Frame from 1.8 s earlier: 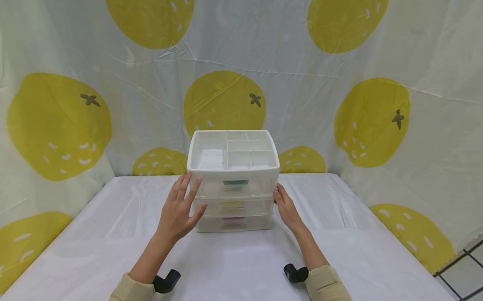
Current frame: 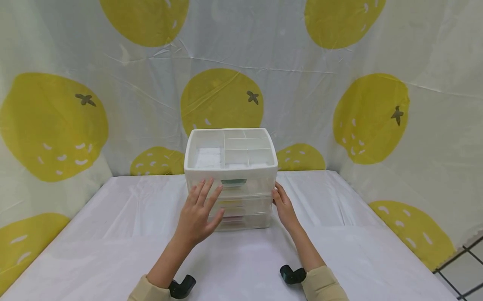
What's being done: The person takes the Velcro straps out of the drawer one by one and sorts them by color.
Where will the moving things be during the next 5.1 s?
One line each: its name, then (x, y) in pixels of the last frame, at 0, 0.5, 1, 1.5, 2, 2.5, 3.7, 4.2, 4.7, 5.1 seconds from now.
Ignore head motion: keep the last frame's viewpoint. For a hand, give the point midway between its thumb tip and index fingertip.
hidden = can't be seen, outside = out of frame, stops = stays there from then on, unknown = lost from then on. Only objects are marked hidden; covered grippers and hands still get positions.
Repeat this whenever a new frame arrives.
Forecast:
left hand: (226, 199) (228, 199) (235, 201) (238, 197) (231, 192) (228, 190) (228, 197) (227, 200) (227, 202) (228, 205)

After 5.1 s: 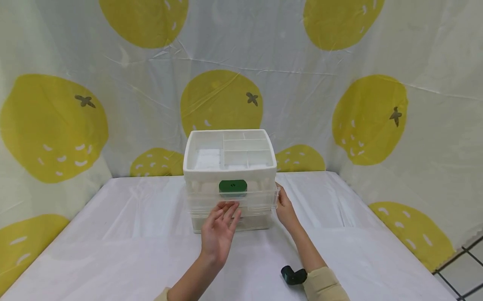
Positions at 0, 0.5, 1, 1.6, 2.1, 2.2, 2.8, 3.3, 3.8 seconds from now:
clear plastic drawer: (231, 194) (231, 196) (231, 198) (231, 202) (232, 206) stops
left hand: (227, 206) (230, 210) (228, 214) (228, 221) (228, 221) (228, 220) (256, 239) (237, 207) (241, 200)

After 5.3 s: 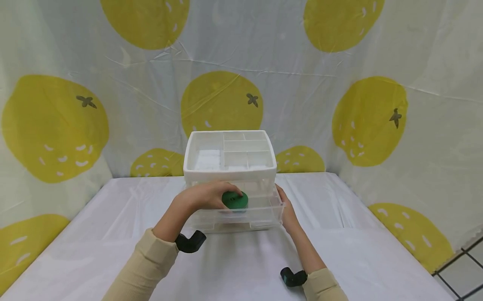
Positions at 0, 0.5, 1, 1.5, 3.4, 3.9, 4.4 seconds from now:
green Velcro strap roll: (235, 200) (233, 198) (223, 191) (210, 185) (141, 198) (142, 208) (140, 213)
left hand: (241, 206) (240, 205) (233, 198) (220, 192) (152, 201) (151, 208) (149, 213)

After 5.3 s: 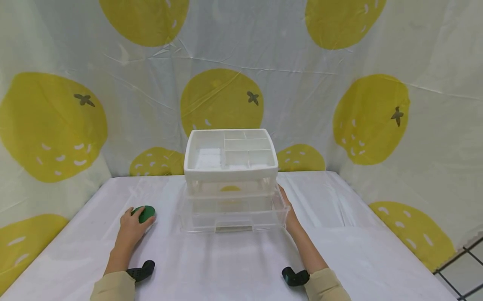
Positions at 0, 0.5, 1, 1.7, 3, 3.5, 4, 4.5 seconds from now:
clear plastic drawer: (232, 209) (232, 209) (232, 209) (232, 209) (232, 209) (232, 208) (234, 203) (232, 196)
left hand: (152, 213) (156, 194) (171, 181) (191, 186) (245, 228) (245, 225) (247, 219) (243, 208)

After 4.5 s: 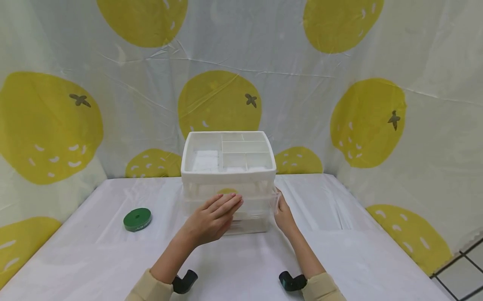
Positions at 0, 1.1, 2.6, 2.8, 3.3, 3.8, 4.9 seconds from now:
clear plastic drawer: (230, 198) (229, 193) (229, 187) stops
left hand: (241, 210) (240, 213) (241, 207) (241, 213) (244, 222) (235, 212) (228, 213)

